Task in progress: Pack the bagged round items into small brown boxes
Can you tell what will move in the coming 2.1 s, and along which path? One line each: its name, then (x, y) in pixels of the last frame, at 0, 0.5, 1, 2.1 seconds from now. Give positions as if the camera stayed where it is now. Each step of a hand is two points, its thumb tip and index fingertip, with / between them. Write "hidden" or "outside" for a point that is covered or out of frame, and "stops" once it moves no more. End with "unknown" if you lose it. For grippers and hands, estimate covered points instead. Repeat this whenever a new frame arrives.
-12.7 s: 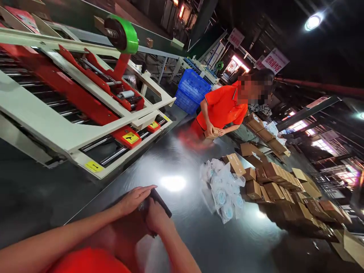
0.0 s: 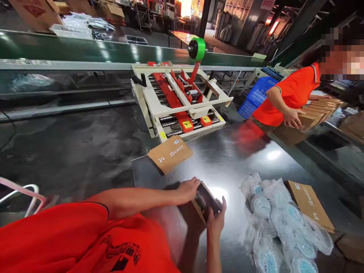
small brown cardboard box: (205, 203) (211, 191) (210, 189) (208, 192)
bagged round item: (202, 202) (209, 190) (213, 187) hidden
left hand: (193, 190)/(199, 188) (206, 181)/(209, 176) (210, 190)/(211, 167) (207, 188)/(211, 179)

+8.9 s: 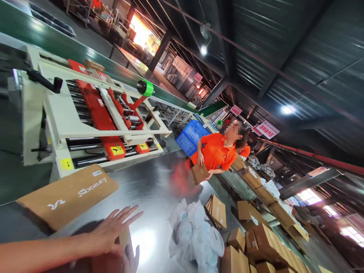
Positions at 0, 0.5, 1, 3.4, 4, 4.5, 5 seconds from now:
small brown cardboard box: (117, 250) (114, 263) (140, 189) hidden hidden hidden hidden
small brown cardboard box: (71, 195) (71, 195) (77, 195) (133, 258) (126, 255) (121, 253) (133, 250)
right hand: (106, 271)/(113, 248) outside (137, 196)/(145, 191) outside/(116, 266) (149, 254)/(143, 257) outside (183, 238)/(183, 229)

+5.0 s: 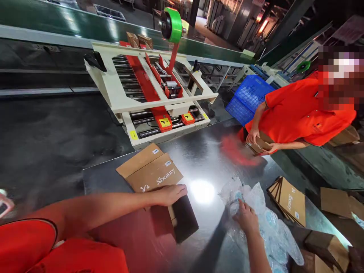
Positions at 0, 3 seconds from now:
small brown cardboard box: (183, 217) (187, 147)
left hand: (184, 191)/(180, 198) (147, 194)/(160, 172)
right hand: (235, 215)/(235, 206) (183, 147)/(195, 148)

